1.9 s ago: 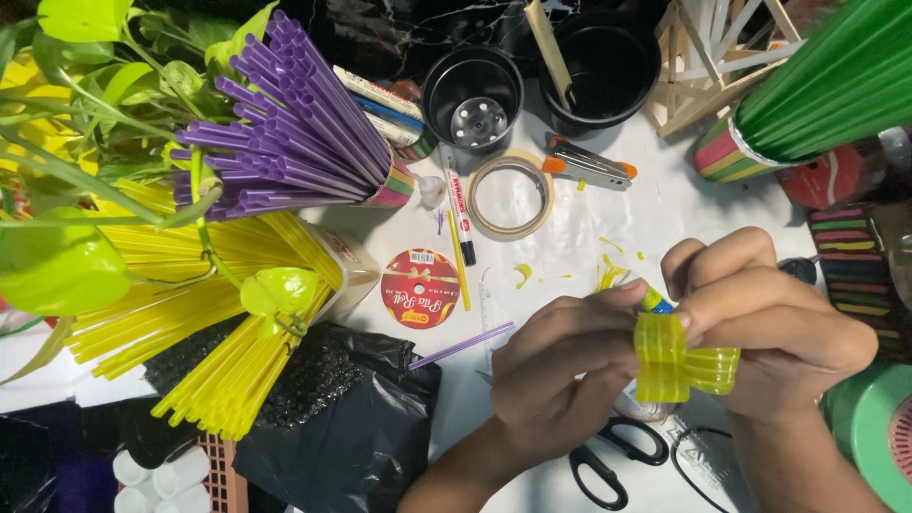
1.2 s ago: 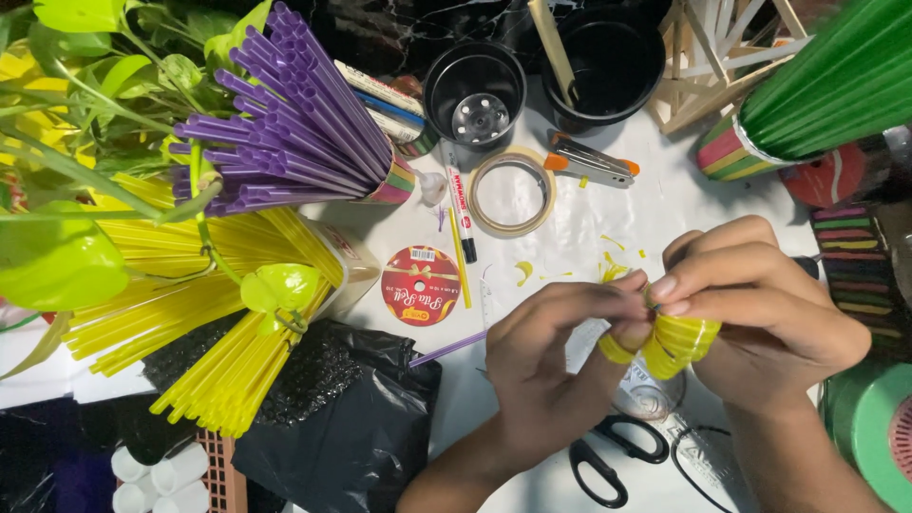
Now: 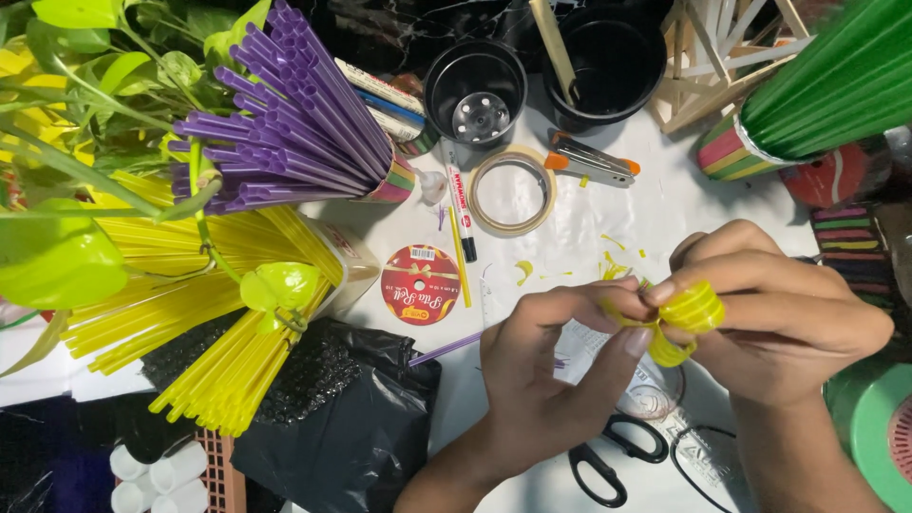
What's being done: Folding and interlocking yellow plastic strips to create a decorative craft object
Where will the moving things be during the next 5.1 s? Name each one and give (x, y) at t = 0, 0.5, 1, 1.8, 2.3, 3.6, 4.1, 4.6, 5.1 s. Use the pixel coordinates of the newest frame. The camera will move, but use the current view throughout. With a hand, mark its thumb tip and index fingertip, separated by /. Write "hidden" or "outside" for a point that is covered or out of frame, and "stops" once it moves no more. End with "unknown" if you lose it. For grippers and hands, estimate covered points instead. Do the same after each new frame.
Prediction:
yellow double-loop plastic craft piece: (650, 333) (648, 333) (659, 352) (662, 343) (672, 345) (662, 333) (658, 333) (643, 316) (648, 310)
yellow single-loop plastic petal: (693, 308) (703, 344) (707, 363) (694, 344) (703, 340) (697, 326) (704, 336) (691, 327) (695, 314)
left hand: (634, 334)/(606, 319) (638, 343)/(618, 335) (658, 364)/(650, 354) (648, 353)/(592, 404) (642, 348)/(586, 347) (652, 348)/(591, 316) (637, 344)/(597, 327) (640, 333)/(566, 322) (630, 331)/(585, 330)
right hand: (667, 327)/(684, 319) (686, 331)/(681, 312) (691, 332)/(694, 333) (669, 340)/(681, 322) (661, 350)/(671, 319) (659, 331)/(678, 297) (701, 383)/(674, 312) (666, 323)/(672, 292) (659, 302)/(680, 281)

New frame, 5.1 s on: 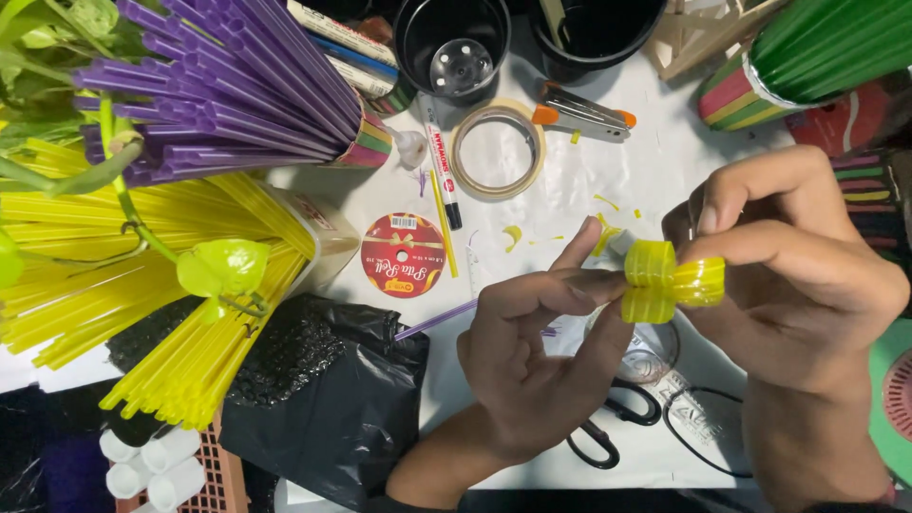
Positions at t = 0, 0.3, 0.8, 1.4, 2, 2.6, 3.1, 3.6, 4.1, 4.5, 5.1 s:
yellow double-loop plastic craft piece: (648, 282) (656, 289) (643, 294) (645, 332) (649, 346) (648, 336) (618, 292) (630, 342) (628, 343) (671, 370) (650, 340)
yellow single-loop plastic petal: (698, 282) (704, 284) (689, 293) (684, 319) (679, 346) (674, 327) (652, 319) (669, 370) (663, 367) (672, 393) (657, 381)
left hand: (628, 305)/(578, 306) (628, 318)/(583, 321) (605, 310)/(553, 371) (605, 327)/(617, 320) (612, 338)/(618, 326) (607, 334)/(622, 324) (624, 310)/(559, 290) (630, 343)/(569, 312) (618, 348)/(605, 305) (644, 357)/(662, 339) (622, 347)/(651, 381)
right hand: (659, 271)/(682, 247) (669, 281)/(676, 245) (651, 281)/(668, 262) (661, 378)/(668, 262) (664, 367)/(717, 339) (702, 324)/(694, 301) (715, 261)/(718, 245) (720, 373)/(657, 341) (739, 387)/(650, 342) (738, 386)/(704, 360) (684, 411)/(682, 348)

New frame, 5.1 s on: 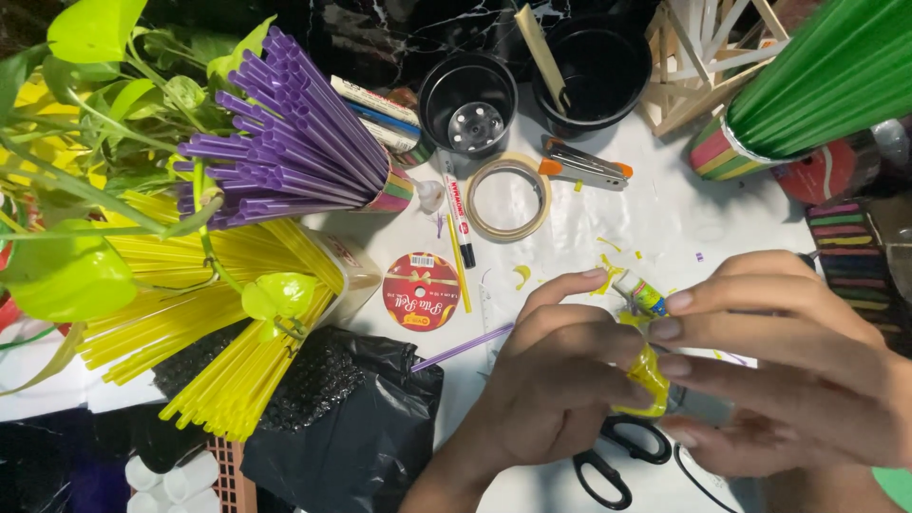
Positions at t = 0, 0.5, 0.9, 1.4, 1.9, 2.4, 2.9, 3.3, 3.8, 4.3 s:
yellow double-loop plastic craft piece: (641, 363) (649, 387) (648, 376) (643, 382) (643, 385) (644, 384) (649, 384) (608, 352) (602, 362) (529, 278)
yellow single-loop plastic petal: (648, 400) (657, 408) (657, 392) (658, 389) (661, 393) (661, 386) (666, 382) (633, 376) (612, 399) (559, 293)
left hand: (616, 370)/(642, 400) (629, 417)/(637, 433) (620, 407)/(632, 427) (614, 382)/(618, 388) (600, 380)/(589, 437) (582, 404)/(616, 376) (599, 390)/(626, 376) (605, 340)/(547, 328) (588, 360)/(532, 310) (523, 287)/(448, 296)
right hand: (675, 430)/(670, 371) (749, 460)/(678, 373) (670, 398)/(667, 366) (677, 403)/(676, 365) (674, 406)/(674, 364) (677, 393)/(675, 357) (687, 387)/(675, 351) (766, 383)/(710, 309) (700, 361)/(694, 317) (598, 290)/(597, 279)

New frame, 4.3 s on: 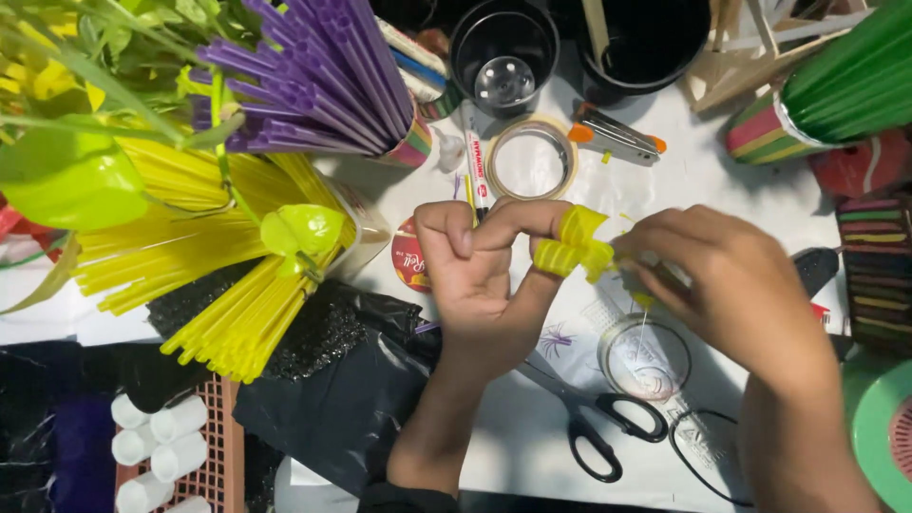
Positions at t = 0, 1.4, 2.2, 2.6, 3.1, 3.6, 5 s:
yellow double-loop plastic craft piece: (569, 241) (665, 288) (590, 252) (615, 274) (686, 262) (671, 296) (659, 313)
yellow single-loop plastic petal: (598, 259) hidden (627, 245) (653, 259) (713, 295) (710, 322) (691, 305)
left hand: (560, 250)/(480, 252) (622, 295)/(549, 333) (594, 267)/(517, 302) (623, 282)/(607, 283) (659, 288)/(590, 281) (680, 321)/(666, 286) (648, 313)/(642, 302)
right hand: (624, 265)/(624, 254) (706, 311)/(729, 271) (634, 263)/(648, 253) (651, 274)/(654, 265) (700, 281)/(657, 258) (691, 314)/(641, 309) (697, 324)/(696, 293)

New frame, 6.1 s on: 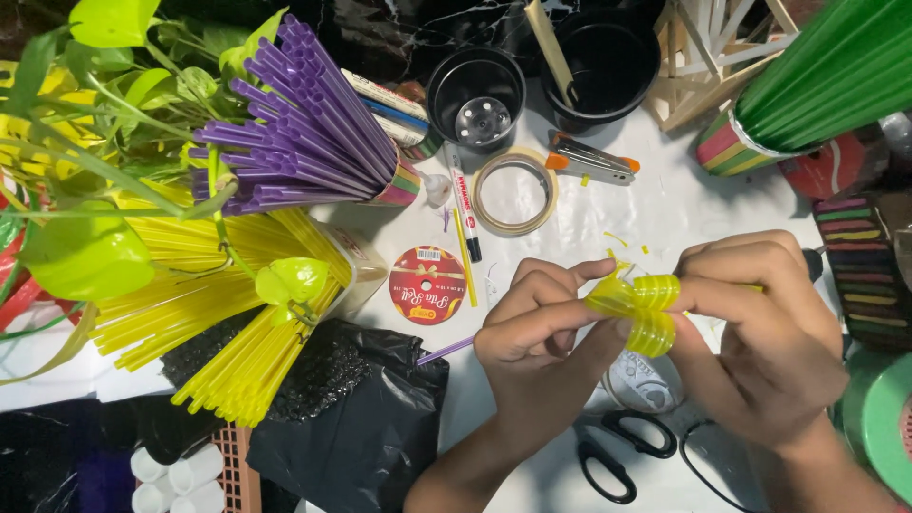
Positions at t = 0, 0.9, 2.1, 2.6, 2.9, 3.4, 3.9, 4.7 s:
yellow double-loop plastic craft piece: (631, 313) (585, 284) (618, 291) (627, 293) (628, 292) (638, 294) (637, 298) (625, 292)
yellow single-loop plastic petal: (657, 292) hidden (656, 296) (668, 311) stops
left hand: (630, 320)/(620, 318) (575, 300)/(583, 286) (617, 300)/(616, 289) (623, 306)/(626, 294) (629, 306)/(632, 294) (633, 313)/(644, 288) (630, 314)/(635, 300) (633, 306)/(628, 282)
right hand: (667, 315)/(667, 292) (693, 288)/(655, 249) (631, 310)/(678, 288) (666, 323)/(694, 300) (658, 323)/(715, 302) (676, 316)/(782, 313) (658, 310)/(768, 295) (652, 301)/(685, 288)

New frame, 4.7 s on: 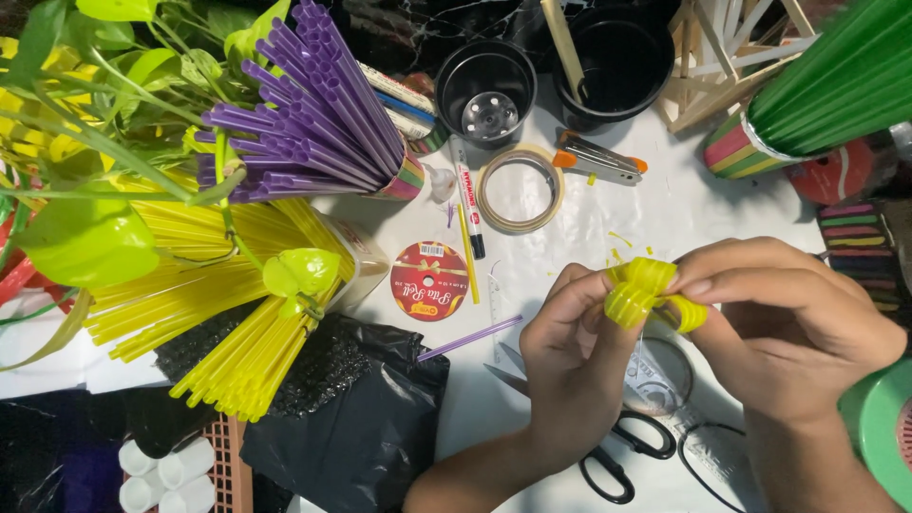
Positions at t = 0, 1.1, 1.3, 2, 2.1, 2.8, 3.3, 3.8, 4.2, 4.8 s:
yellow double-loop plastic craft piece: (636, 291) (605, 296) (595, 287) (466, 259) (466, 261) (579, 280) (622, 311) (613, 307) (618, 308) (628, 321)
yellow single-loop plastic petal: (685, 312) (651, 320) (657, 305) (567, 278) (564, 276) (701, 286) (677, 314) (658, 296) (670, 309) (677, 314)
left hand: (643, 306)/(638, 281) (607, 308)/(599, 296) (595, 302)/(595, 288) (482, 270)/(482, 253) (483, 271)/(489, 269) (583, 293)/(577, 273) (622, 324)/(609, 307) (614, 322)/(609, 296) (615, 316)/(614, 299) (614, 319)/(615, 304)
right hand: (663, 301)/(698, 288) (630, 322)/(644, 283) (620, 307)/(648, 281) (582, 285)/(569, 275) (577, 290)/(571, 282) (686, 285)/(709, 278) (645, 311)/(671, 322) (649, 318)/(651, 301) (640, 306)/(659, 309) (644, 305)/(662, 306)

